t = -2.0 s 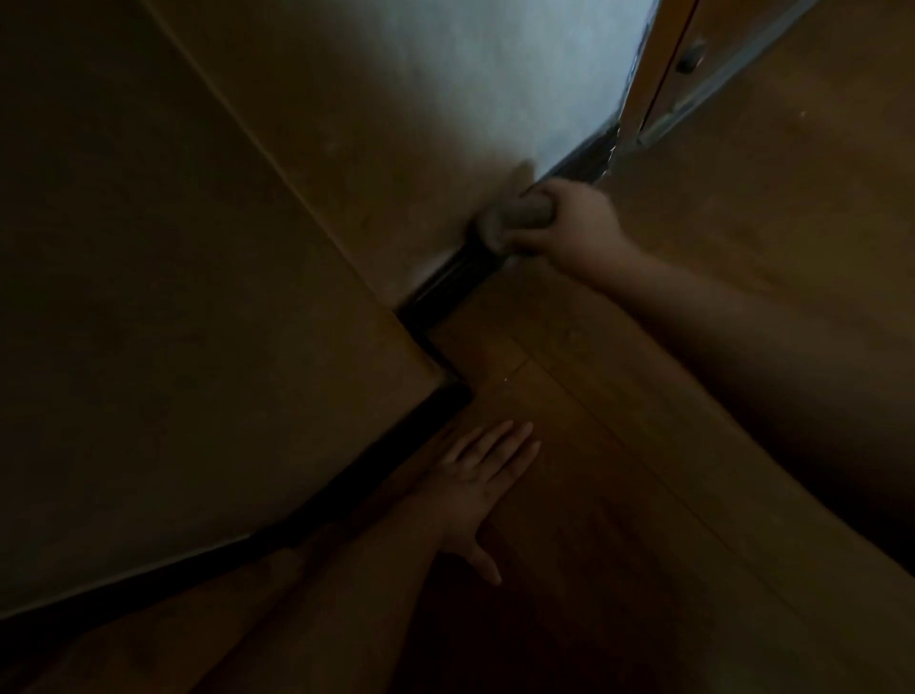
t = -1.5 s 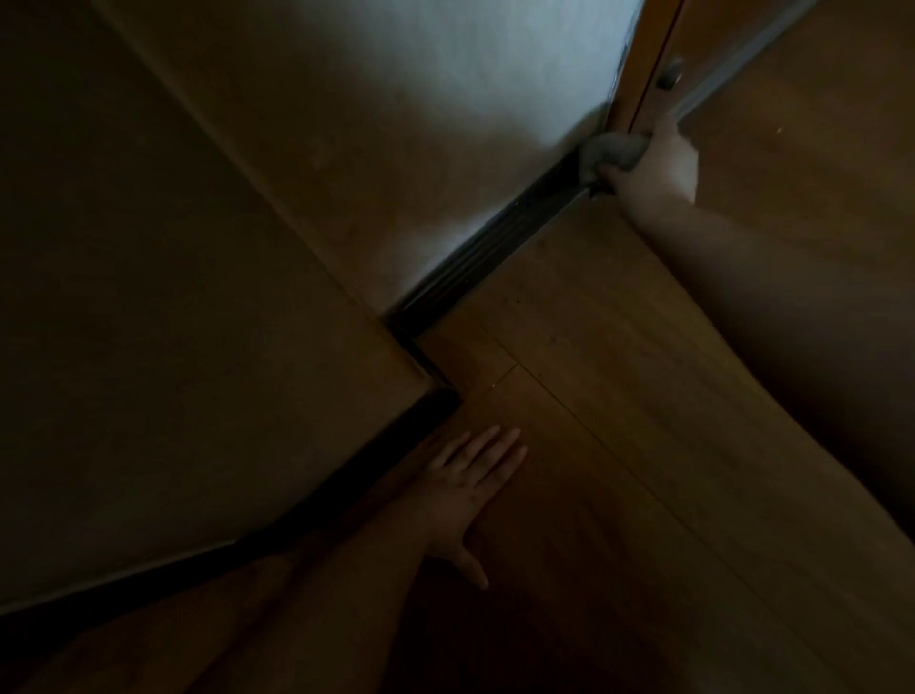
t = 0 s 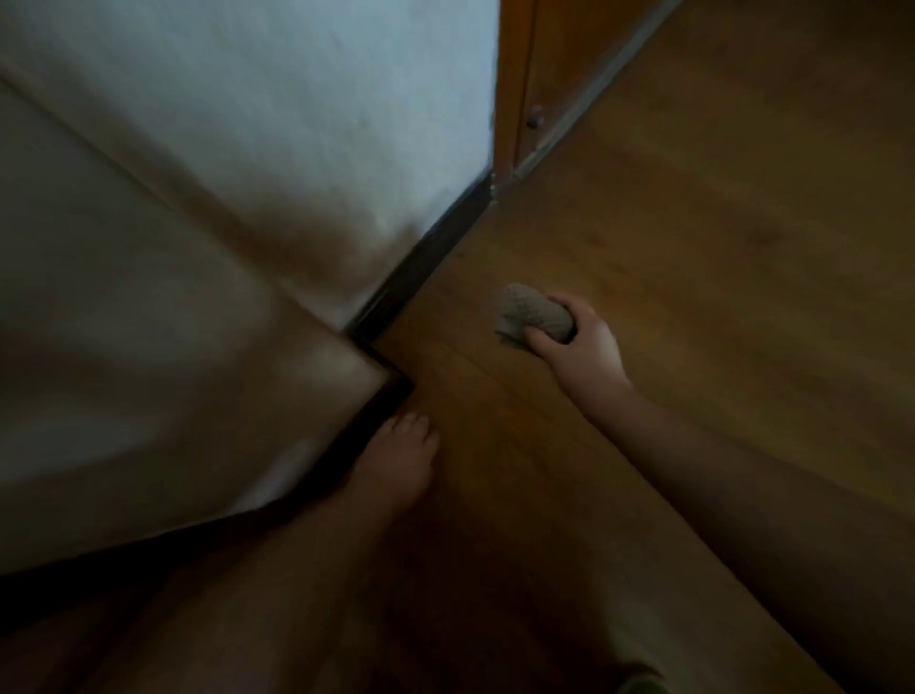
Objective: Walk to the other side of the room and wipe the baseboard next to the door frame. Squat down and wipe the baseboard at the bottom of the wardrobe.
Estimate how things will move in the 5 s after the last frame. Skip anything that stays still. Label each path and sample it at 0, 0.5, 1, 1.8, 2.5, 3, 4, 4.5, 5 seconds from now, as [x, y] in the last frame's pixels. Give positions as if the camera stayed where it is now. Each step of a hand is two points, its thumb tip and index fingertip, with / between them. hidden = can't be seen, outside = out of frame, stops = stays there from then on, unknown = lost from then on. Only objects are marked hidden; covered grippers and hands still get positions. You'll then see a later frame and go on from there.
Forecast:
grey folded cleaning cloth: [530, 315] hidden hidden hidden hidden hidden outside outside outside
left hand: [434, 459]/[436, 421] [635, 603]/[602, 481] unknown

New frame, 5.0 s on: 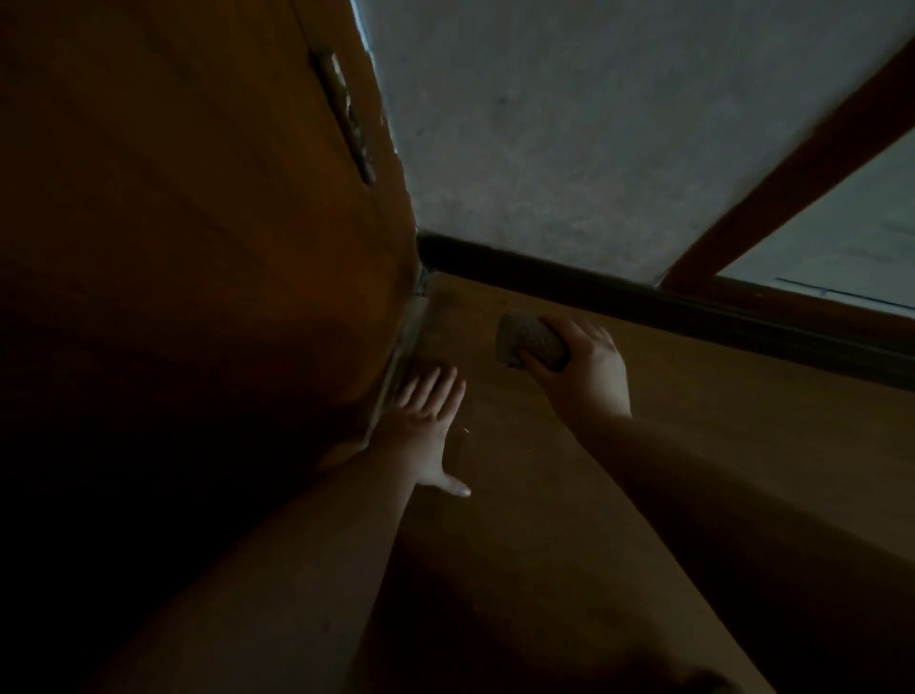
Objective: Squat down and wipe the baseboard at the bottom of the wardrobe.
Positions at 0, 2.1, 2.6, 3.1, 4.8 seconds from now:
grey folded cleaning cloth: [529, 342] [741, 370] [467, 285] [487, 281] [431, 247]
left hand: [468, 490]/[460, 370] [457, 493]/[496, 381] [463, 478]/[494, 380] [450, 495]/[492, 387] unknown
right hand: [525, 359]/[538, 321] [732, 386]/[766, 372] [463, 299]/[492, 283] [481, 295]/[509, 283] [425, 255]/[460, 245]

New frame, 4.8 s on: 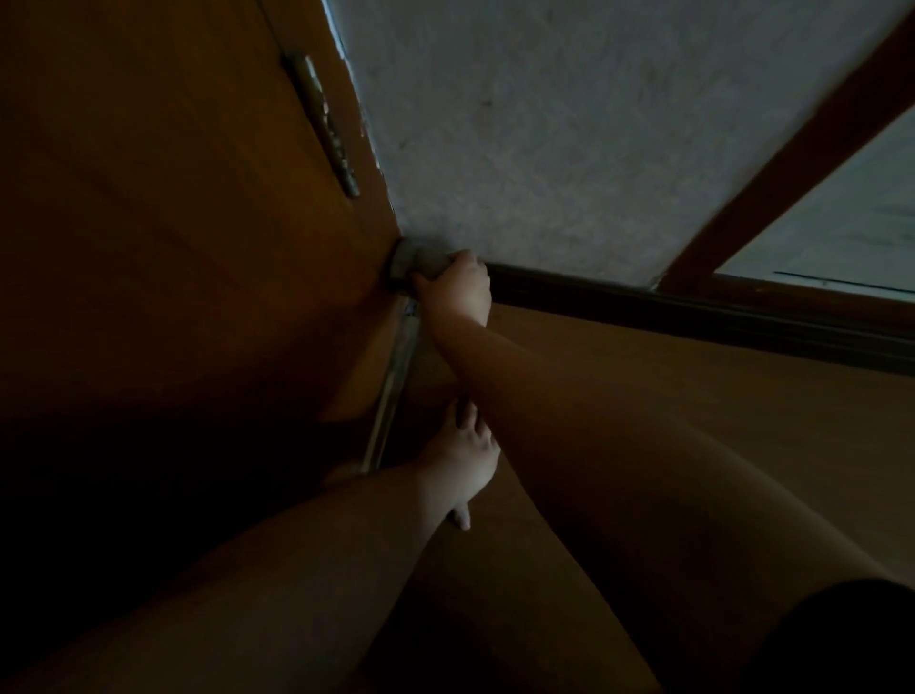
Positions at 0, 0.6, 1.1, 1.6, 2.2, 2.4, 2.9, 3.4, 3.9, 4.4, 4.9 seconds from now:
grey folded cleaning cloth: [419, 263] [642, 303] outside [729, 387] [810, 368] [872, 378] outside [713, 338] outside [866, 361] [853, 339]
right hand: [413, 272]/[448, 260] [636, 312]/[666, 297] [895, 369]/outside [714, 398]/[749, 379] [800, 378]/[834, 358] [857, 388]/[894, 368] outside [710, 351]/[738, 326] outside [849, 375]/[892, 356] [843, 347]/[876, 328]

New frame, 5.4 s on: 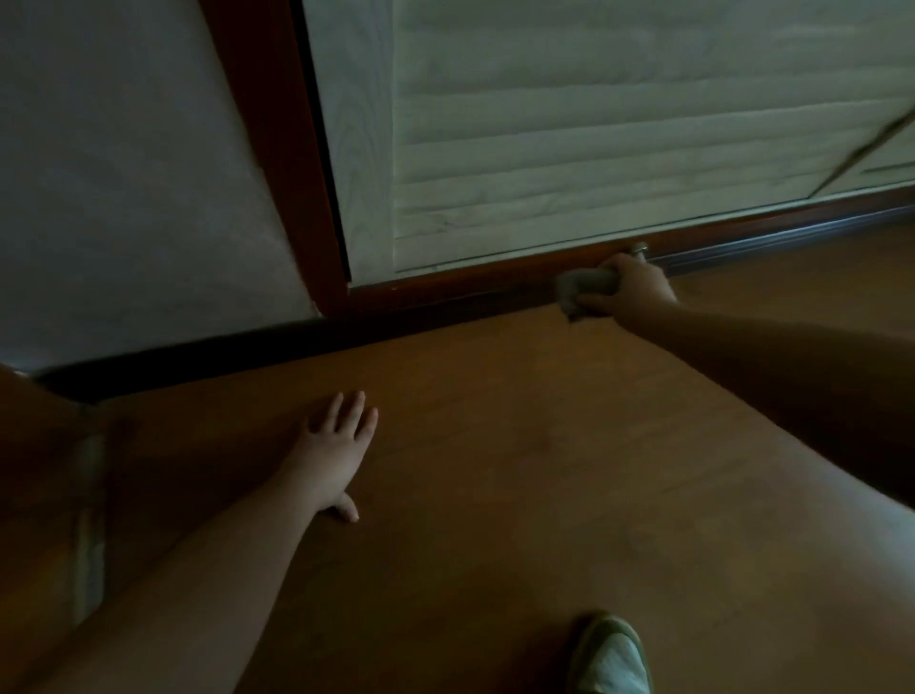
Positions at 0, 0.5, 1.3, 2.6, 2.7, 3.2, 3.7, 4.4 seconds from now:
grey folded cleaning cloth: [585, 289] [655, 376] [507, 327] [523, 308] [560, 299] [583, 293] [540, 290] [670, 333]
left hand: [352, 514]/[373, 405] [421, 497]/[420, 402] [485, 484]/[483, 385] [485, 483]/[485, 382] stops
right hand: [580, 304]/[600, 279] [644, 386]/[674, 367] [507, 337]/[518, 316] [524, 320]/[534, 296] [556, 312]/[568, 292] [579, 303]/[592, 295] [539, 300]/[551, 280] [662, 342]/[682, 325]

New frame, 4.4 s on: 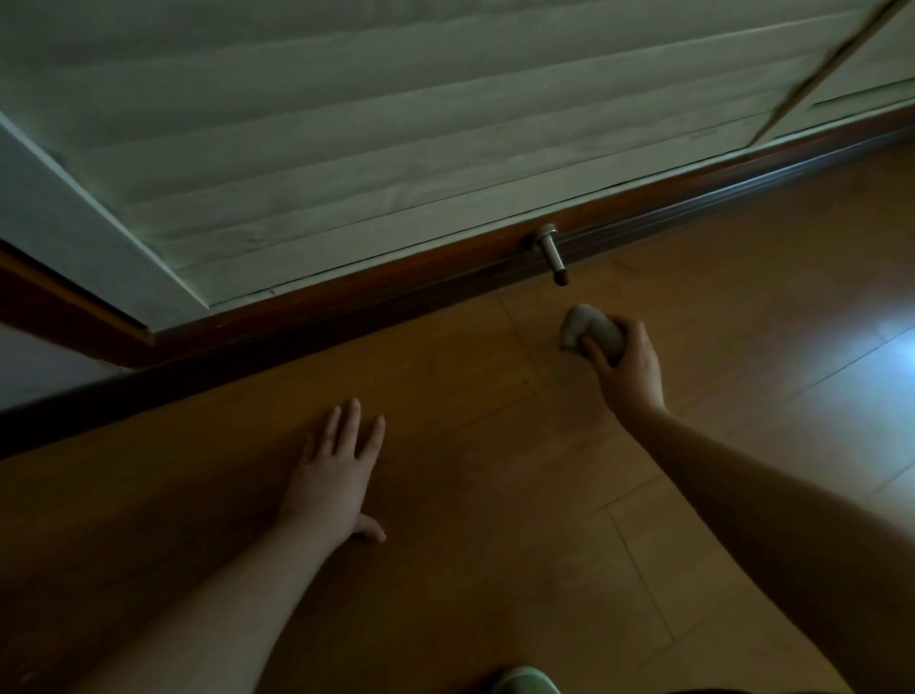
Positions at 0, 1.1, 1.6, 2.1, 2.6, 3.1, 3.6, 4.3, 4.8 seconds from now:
grey folded cleaning cloth: [590, 331] [622, 354] [617, 354] [612, 354] [615, 355] [586, 321] [543, 284] [655, 242] [575, 277]
right hand: [581, 342]/[604, 319] [620, 363]/[640, 338] unknown

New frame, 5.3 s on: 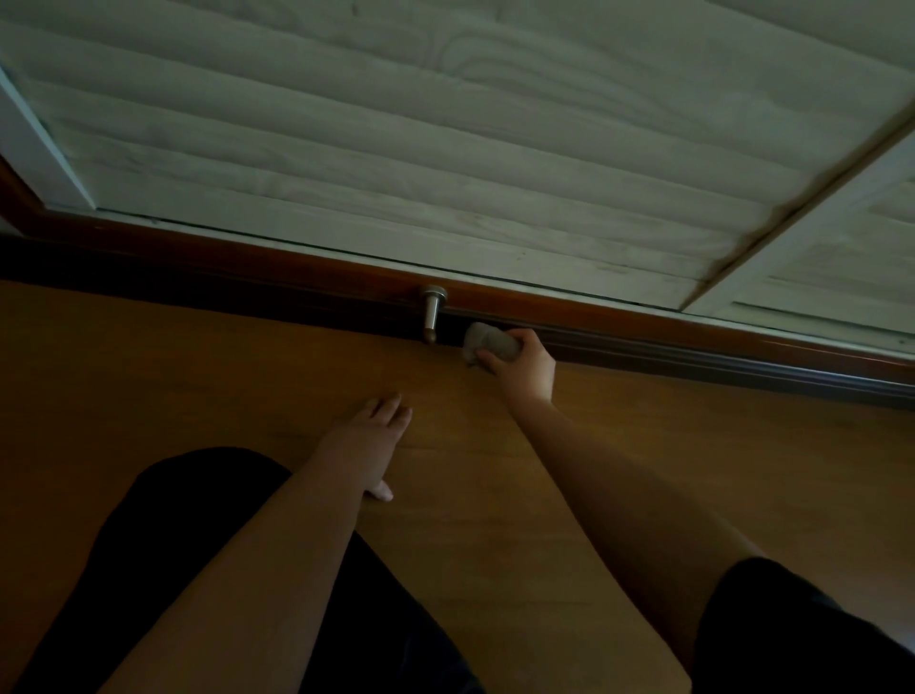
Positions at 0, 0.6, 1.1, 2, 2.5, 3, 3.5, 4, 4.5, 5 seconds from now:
grey folded cleaning cloth: [489, 343] [598, 362] [460, 319] [633, 362] [674, 498] [667, 500] [668, 498] [649, 427] [580, 370] [712, 387]
left hand: [386, 493]/[408, 401] [406, 487]/[427, 397] [406, 493]/[420, 404] [414, 484]/[427, 402] [493, 506]/[507, 419] [557, 532]/[579, 435] [557, 532]/[578, 429] [584, 529]/[568, 441] [578, 535]/[568, 437] [574, 536]/[565, 438]
right hand: [481, 354]/[504, 333] [588, 375]/[611, 356] [456, 326]/[476, 307] [623, 369]/[646, 366] [673, 517]/[694, 488] [669, 516]/[682, 489] [672, 513]/[683, 484] [644, 437]/[657, 426] [580, 382]/[592, 363] [708, 400]/[727, 378]

